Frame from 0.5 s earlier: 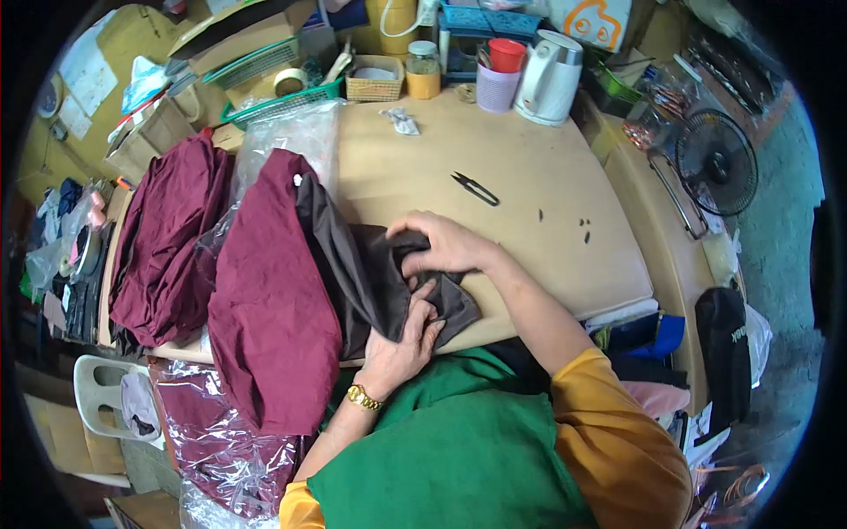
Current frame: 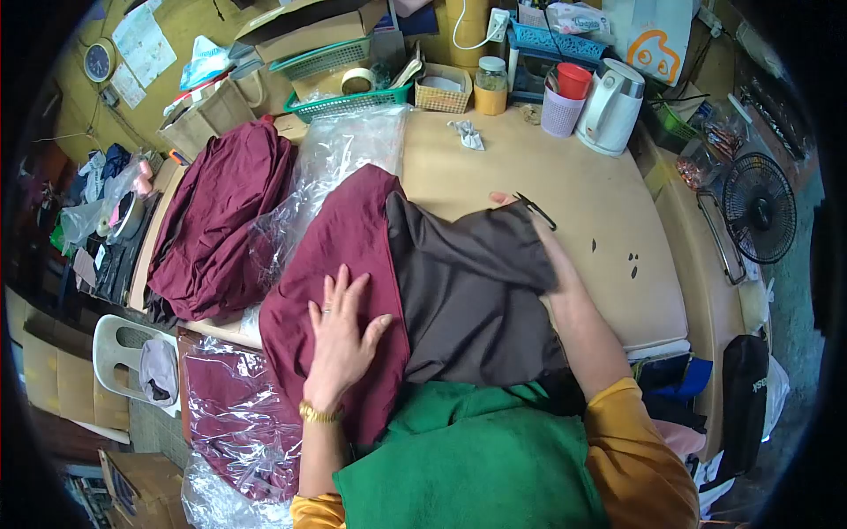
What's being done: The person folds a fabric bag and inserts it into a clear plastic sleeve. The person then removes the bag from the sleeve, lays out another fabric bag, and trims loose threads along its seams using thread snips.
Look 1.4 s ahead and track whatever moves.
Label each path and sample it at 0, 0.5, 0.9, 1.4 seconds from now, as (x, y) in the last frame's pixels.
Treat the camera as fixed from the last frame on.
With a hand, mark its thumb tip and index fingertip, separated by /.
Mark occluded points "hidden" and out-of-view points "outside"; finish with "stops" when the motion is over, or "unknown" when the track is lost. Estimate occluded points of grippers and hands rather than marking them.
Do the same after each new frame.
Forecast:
maroon and dark gray fabric bag: (386, 298) (384, 303) (373, 313) (380, 307)
left hand: (384, 317)/(363, 279) (418, 307)/(388, 263) (402, 305)/(386, 274) (391, 301)/(368, 285)
right hand: (508, 207)/(491, 206) (519, 205)/(517, 198) (522, 318)/(515, 251) (523, 278)/(530, 235)

